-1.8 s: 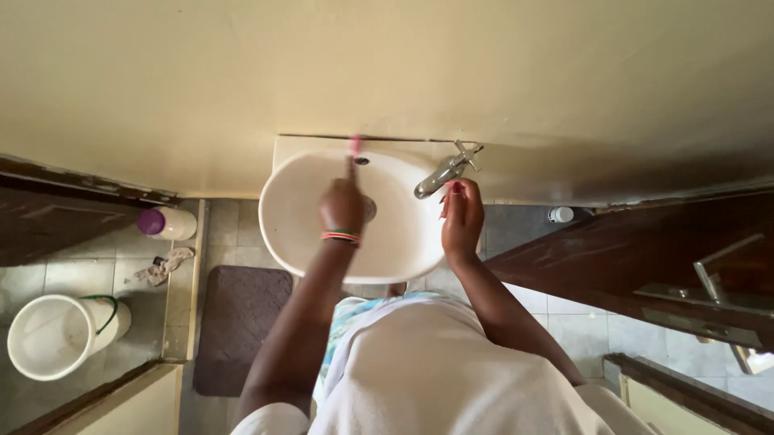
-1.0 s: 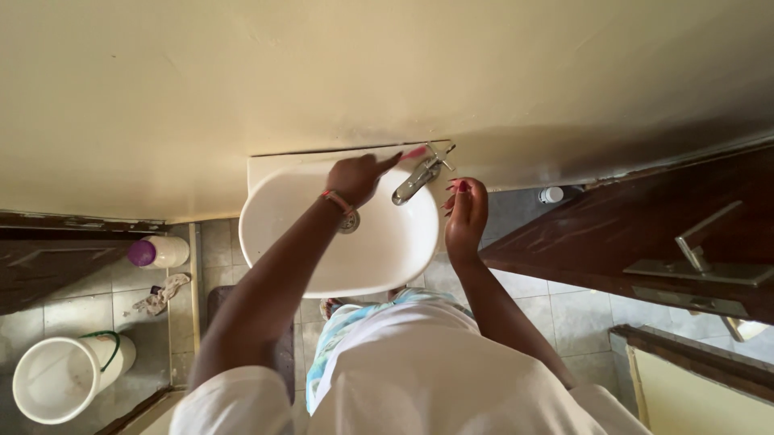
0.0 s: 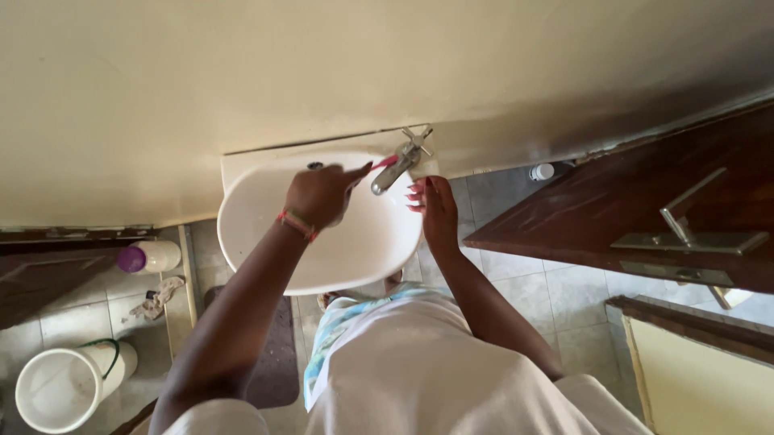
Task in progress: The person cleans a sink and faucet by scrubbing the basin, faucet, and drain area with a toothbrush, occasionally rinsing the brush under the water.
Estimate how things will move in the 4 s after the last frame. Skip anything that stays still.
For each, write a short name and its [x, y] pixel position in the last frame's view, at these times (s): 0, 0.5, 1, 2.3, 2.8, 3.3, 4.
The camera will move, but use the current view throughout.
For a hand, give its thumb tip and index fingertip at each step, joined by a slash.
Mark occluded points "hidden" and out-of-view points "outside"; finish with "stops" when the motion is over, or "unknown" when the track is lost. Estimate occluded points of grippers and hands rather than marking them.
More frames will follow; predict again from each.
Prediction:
pink toothbrush: [376, 167] [406, 181] [408, 179] [390, 225] [373, 229] [381, 227] [366, 225]
chrome cross-shaped tap handle: [417, 141] [417, 141] [417, 141] [417, 141] [417, 141] [432, 148] [434, 151]
left hand: [349, 185]/[370, 166] [380, 187]/[403, 178] [381, 194]/[395, 180] [379, 257]/[383, 231] [371, 257]/[371, 238] [376, 246]/[383, 232] [365, 255]/[361, 232]
right hand: [429, 184]/[421, 181] [420, 175]/[404, 182] [416, 175]/[399, 181] [407, 172]/[391, 173] [412, 181]/[443, 164] [423, 162]/[418, 157] [423, 148]/[436, 130]

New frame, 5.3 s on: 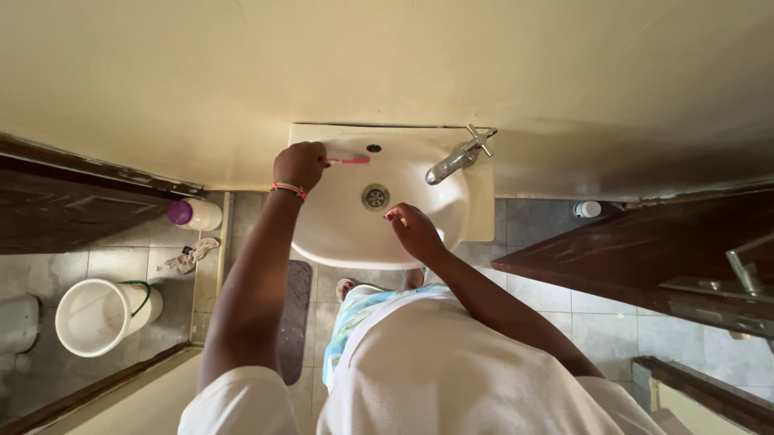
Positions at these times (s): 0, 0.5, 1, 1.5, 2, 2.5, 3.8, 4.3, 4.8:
pink toothbrush: [336, 162] [346, 163] [348, 160] [352, 165] [355, 156] [356, 141] [358, 166] [364, 163] [370, 156]
left hand: [327, 160]/[320, 165] [333, 164]/[329, 169] [337, 162]/[333, 165] [337, 167]/[334, 169] [342, 159]/[339, 158] [346, 147]/[339, 146] [348, 167]/[341, 169] [351, 164]/[346, 164] [357, 161]/[353, 159]
right hand: [391, 218]/[389, 216] [393, 215]/[391, 214] [391, 215]/[389, 213] [393, 214]/[390, 213] [392, 217]/[390, 214] [393, 217]/[391, 214] [390, 219]/[387, 217] [390, 218]/[388, 213] [401, 212]/[400, 200]

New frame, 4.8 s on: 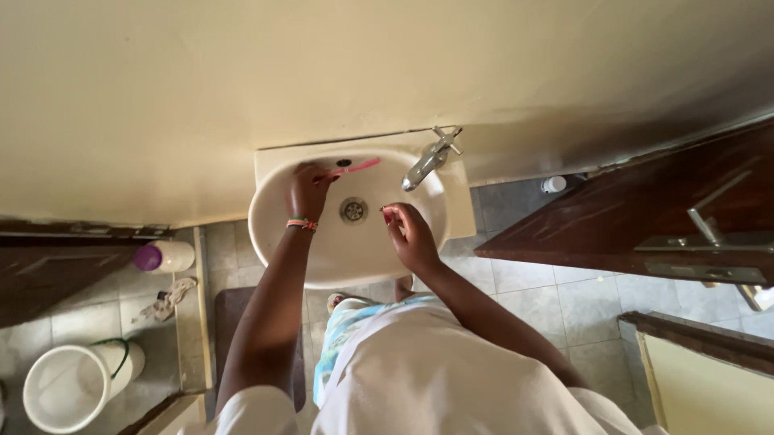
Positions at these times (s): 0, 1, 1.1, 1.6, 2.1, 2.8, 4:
pink toothbrush: [345, 170] [351, 171] [340, 179] [337, 196] [354, 186] [358, 194] [362, 204]
left hand: [333, 178]/[328, 177] [348, 190]/[341, 191] [347, 204]/[347, 201] [348, 213]/[347, 208] [277, 227]/[271, 217] [285, 228]/[278, 221] [290, 226]/[285, 217]
right hand: [390, 223]/[387, 212] [386, 225]/[384, 220] [376, 226]/[372, 227] [354, 213]/[349, 216] [375, 184]/[377, 187] [377, 192]/[379, 195] [374, 196]/[389, 201]

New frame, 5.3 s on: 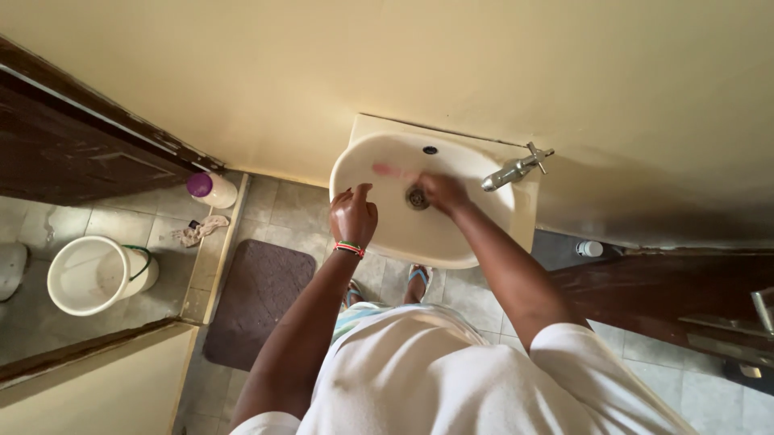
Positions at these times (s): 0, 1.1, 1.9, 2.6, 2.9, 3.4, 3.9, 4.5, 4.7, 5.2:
pink toothbrush: [404, 174] [392, 200] [427, 166] [429, 145] [401, 187] [406, 165] [402, 169] [402, 169] [406, 166] [397, 208]
right hand: [420, 179]/[418, 176] [408, 204]/[408, 203] [441, 178]/[441, 180] [445, 159]/[444, 158] [418, 191]/[421, 192] [423, 176]/[424, 176] [416, 181]/[415, 182] [412, 188]/[416, 188] [422, 179]/[422, 181] [408, 210]/[415, 214]

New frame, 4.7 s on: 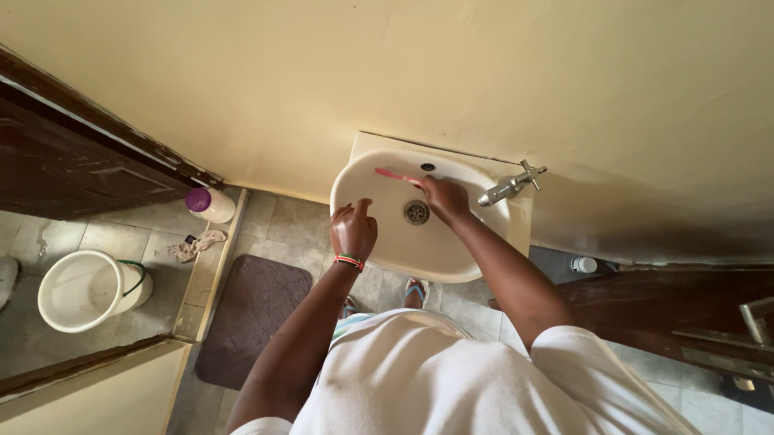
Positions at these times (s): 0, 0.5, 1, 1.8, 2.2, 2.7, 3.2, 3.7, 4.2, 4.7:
pink toothbrush: [405, 179] [396, 219] [407, 204] [403, 237] [414, 203] [423, 180] [430, 197] [425, 192] [421, 187] [431, 192]
right hand: [421, 191]/[421, 193] [407, 221]/[413, 226] [422, 213]/[427, 223] [414, 238]/[431, 246] [424, 211]/[432, 219] [436, 190]/[441, 194] [442, 207]/[444, 211] [439, 203]/[442, 209] [434, 196]/[439, 203] [446, 201]/[437, 196]

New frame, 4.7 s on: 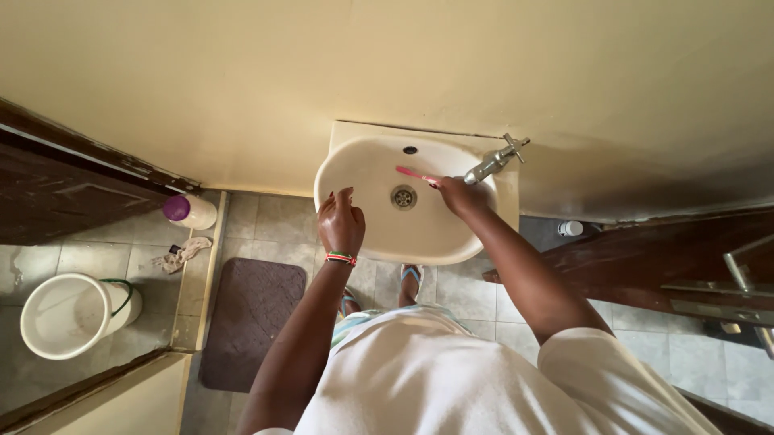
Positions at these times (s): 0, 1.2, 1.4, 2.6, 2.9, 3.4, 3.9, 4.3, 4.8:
pink toothbrush: [423, 178] [387, 169] [376, 173] [420, 155] [461, 157] [435, 157] [438, 160] [443, 154] [463, 158]
left hand: [348, 205]/[350, 189] [383, 188]/[387, 194] [377, 181]/[378, 190] [409, 142]/[410, 148] [454, 128]/[449, 132] [412, 187]/[428, 159] [415, 191]/[432, 164] [420, 183]/[436, 154] [432, 167]/[460, 154]
right hand: [440, 185]/[430, 181] [381, 200]/[386, 210] [373, 195]/[376, 201] [444, 223]/[445, 218] [444, 220]/[445, 215] [443, 220]/[446, 213] [443, 221]/[446, 213] [454, 219]/[460, 208] [454, 220]/[460, 208]

